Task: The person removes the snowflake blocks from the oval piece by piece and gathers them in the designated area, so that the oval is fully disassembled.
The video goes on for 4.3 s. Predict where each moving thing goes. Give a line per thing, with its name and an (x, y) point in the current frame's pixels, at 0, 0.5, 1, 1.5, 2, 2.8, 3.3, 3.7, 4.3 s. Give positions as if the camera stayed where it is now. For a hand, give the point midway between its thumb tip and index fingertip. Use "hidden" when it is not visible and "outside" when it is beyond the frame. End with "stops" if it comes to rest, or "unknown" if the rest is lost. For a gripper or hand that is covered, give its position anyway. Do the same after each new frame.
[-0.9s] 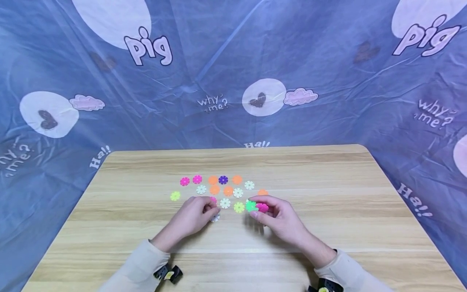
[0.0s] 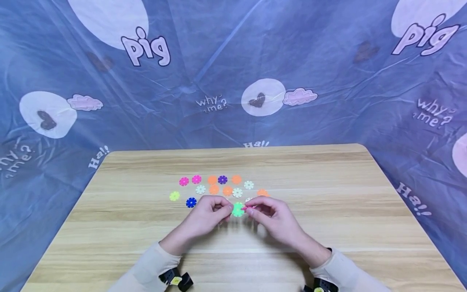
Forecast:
green snowflake block: (238, 210) (238, 210) (236, 210) (231, 214) (231, 219) stops
pink snowflake block: (248, 208) (246, 210) (246, 212) (251, 211) (257, 212) (259, 215) stops
left hand: (237, 214) (243, 214) (242, 216) (237, 218) (236, 223) stops
right hand: (250, 212) (250, 215) (250, 215) (255, 210) (259, 214) (261, 217) stops

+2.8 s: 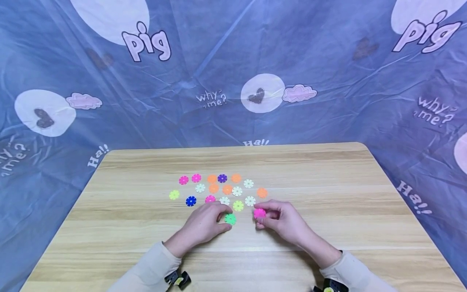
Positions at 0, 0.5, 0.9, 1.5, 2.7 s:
left hand: (236, 223) (236, 223) (235, 223) (235, 222) (229, 205)
right hand: (261, 217) (263, 218) (264, 218) (263, 218) (266, 204)

